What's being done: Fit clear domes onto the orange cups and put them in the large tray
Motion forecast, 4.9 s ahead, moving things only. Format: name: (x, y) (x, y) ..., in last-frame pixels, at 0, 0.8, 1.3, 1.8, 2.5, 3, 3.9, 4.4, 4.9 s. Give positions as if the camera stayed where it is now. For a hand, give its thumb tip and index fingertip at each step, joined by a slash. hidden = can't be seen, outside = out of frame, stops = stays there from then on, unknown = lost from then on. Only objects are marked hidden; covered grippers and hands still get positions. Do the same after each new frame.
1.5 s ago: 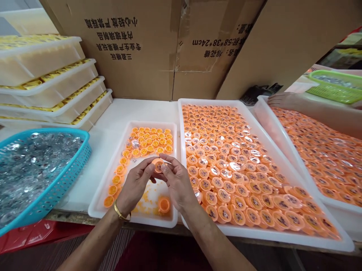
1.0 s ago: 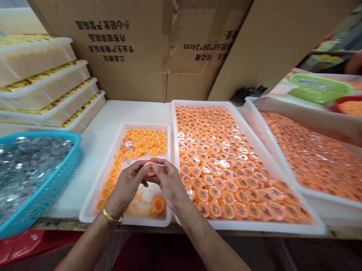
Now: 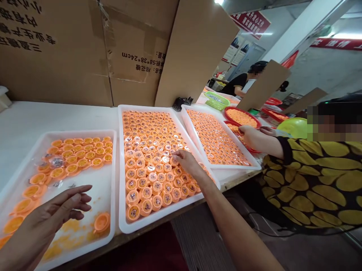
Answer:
orange cup: hidden hidden (83, 164) (89, 163) (74, 199) (70, 201) (56, 198) (62, 200) (66, 198)
clear plastic dome: hidden hidden hidden (52, 197) (36, 206) (35, 204) (52, 197) (63, 199) (71, 196)
left hand: (79, 196)/(85, 188) (52, 191)/(65, 187) (62, 193)/(68, 191) (66, 191)/(66, 196) (37, 198)/(38, 202) (38, 206)/(39, 206) (50, 197)/(58, 197) (57, 200)/(67, 189) (66, 196)/(69, 192)
right hand: (174, 156)/(173, 157) (172, 157)/(172, 154) (86, 186)/(83, 181) (95, 165)/(93, 159) (86, 193)/(80, 193) (79, 204)/(69, 190) (68, 194)/(73, 189) (69, 192)/(75, 192) (75, 187)/(79, 190)

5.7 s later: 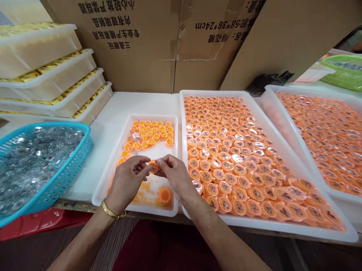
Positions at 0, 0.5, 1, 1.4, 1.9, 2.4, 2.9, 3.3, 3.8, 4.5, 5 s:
orange cup: (153, 166) (153, 163) (151, 165) (151, 166) (151, 166) (154, 163) (155, 164) (160, 167) (220, 139) (210, 141) (211, 141)
clear plastic dome: (153, 165) (153, 162) (151, 165) (151, 164) (151, 165) (154, 162) (155, 162) (160, 165) (220, 137) (209, 139) (211, 140)
left hand: (152, 165)/(151, 161) (150, 165)/(151, 165) (150, 168)/(151, 170) (149, 169)/(150, 170) (147, 166)/(146, 167) (151, 166)/(150, 161) (156, 167)/(154, 175) (164, 174)/(161, 174) (155, 169)/(155, 163) (149, 164)/(153, 162) (171, 146)/(173, 143)
right hand: (156, 159)/(158, 164) (148, 168)/(154, 164) (146, 171)/(150, 167) (145, 172)/(148, 165) (145, 172)/(148, 164) (154, 167)/(154, 163) (156, 162)/(160, 161) (160, 167)/(164, 162) (220, 133)/(222, 133) (212, 137)/(212, 133) (212, 139)/(207, 135)

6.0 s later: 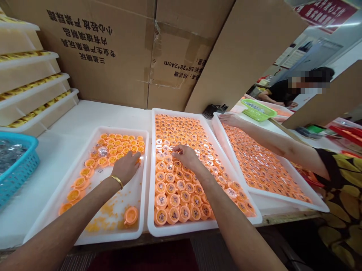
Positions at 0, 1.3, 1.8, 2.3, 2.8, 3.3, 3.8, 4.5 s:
orange cup: (139, 160) (135, 162) (115, 185) (115, 188) (116, 185) (118, 184) (119, 183) (116, 190)
clear plastic dome: hidden hidden hidden hidden (101, 150) (102, 171) (103, 180) (105, 178)
left hand: (138, 160)/(138, 159) (136, 162)/(137, 159) (117, 184)/(118, 178) (105, 153)/(106, 148) (101, 147)/(101, 146) (101, 168)/(105, 165) (106, 180)/(109, 174) (106, 174)/(108, 171)
right hand: (174, 153)/(173, 151) (176, 151)/(173, 149) (117, 176)/(113, 176) (111, 182)/(115, 182) (119, 177)/(115, 180) (121, 176)/(117, 177) (123, 176)/(118, 177) (118, 181)/(112, 179)

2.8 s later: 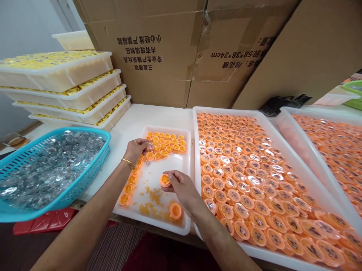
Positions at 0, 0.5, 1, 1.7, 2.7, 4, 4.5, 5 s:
orange cup: (165, 180) (167, 179) (168, 179) (165, 184) (166, 176) (212, 175) (312, 206) (306, 207)
clear plastic dome: (150, 146) (155, 165) (155, 173) (157, 171) (166, 175) (213, 174) (312, 204) (306, 204)
left hand: (150, 144)/(150, 143) (154, 163)/(156, 160) (158, 174)/(158, 168) (157, 168)/(158, 166) (170, 174)/(167, 170) unknown
right hand: (167, 173)/(163, 175) (169, 172)/(165, 173) (171, 173)/(166, 172) (167, 177)/(161, 173) (171, 173)/(165, 173) (210, 175)/(203, 170) (319, 205)/(307, 200) (315, 208)/(301, 202)

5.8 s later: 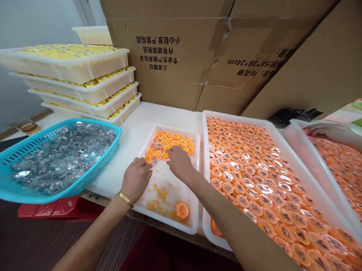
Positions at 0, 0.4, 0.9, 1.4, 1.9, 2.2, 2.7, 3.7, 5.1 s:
orange cup: (166, 156) (166, 159) (166, 171) (170, 180) (178, 181) (179, 179) (181, 178) (181, 180) (182, 173)
clear plastic dome: hidden hidden hidden (164, 175) (168, 177) (171, 178) (178, 176) (180, 178) (182, 171)
left hand: (149, 169)/(151, 169) (155, 167)/(158, 170) (159, 170)/(157, 174) (161, 172)/(161, 174) (169, 175)/(170, 172) (170, 174)/(173, 171) (179, 175)/(179, 173) (183, 176)/(180, 175) (182, 172)/(181, 177)
right hand: (169, 161)/(167, 154) (168, 160)/(165, 157) (163, 176)/(168, 167) (169, 180)/(165, 173) (177, 183)/(173, 170) (178, 182)/(177, 170) (177, 181)/(178, 170) (179, 183)/(178, 167) (193, 169)/(187, 165)

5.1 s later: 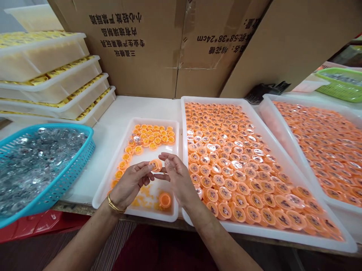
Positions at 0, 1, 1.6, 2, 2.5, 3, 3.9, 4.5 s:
orange cup: (156, 165) (185, 152) (224, 152) (216, 153) hidden hidden hidden hidden
clear plastic dome: (156, 163) (185, 150) (224, 150) (216, 152) hidden hidden hidden hidden
orange cup: hidden hidden hidden hidden (110, 196) (115, 195) (140, 176) (140, 168)
orange cup: hidden hidden hidden hidden (114, 185) (112, 185) (129, 163) (129, 163)
left hand: (155, 165)/(156, 169) (148, 167)/(149, 163) (149, 174)/(150, 173) (136, 167)/(139, 166) (103, 188)/(104, 196) (106, 190)/(109, 195) (135, 172)/(136, 172) (137, 170)/(136, 171)
right hand: (166, 159)/(161, 156) (189, 152)/(188, 145) (227, 150)/(224, 149) (222, 151)/(221, 150) (149, 186)/(146, 181) (125, 195)/(126, 192) (143, 180)/(145, 172) (144, 170)/(145, 163)

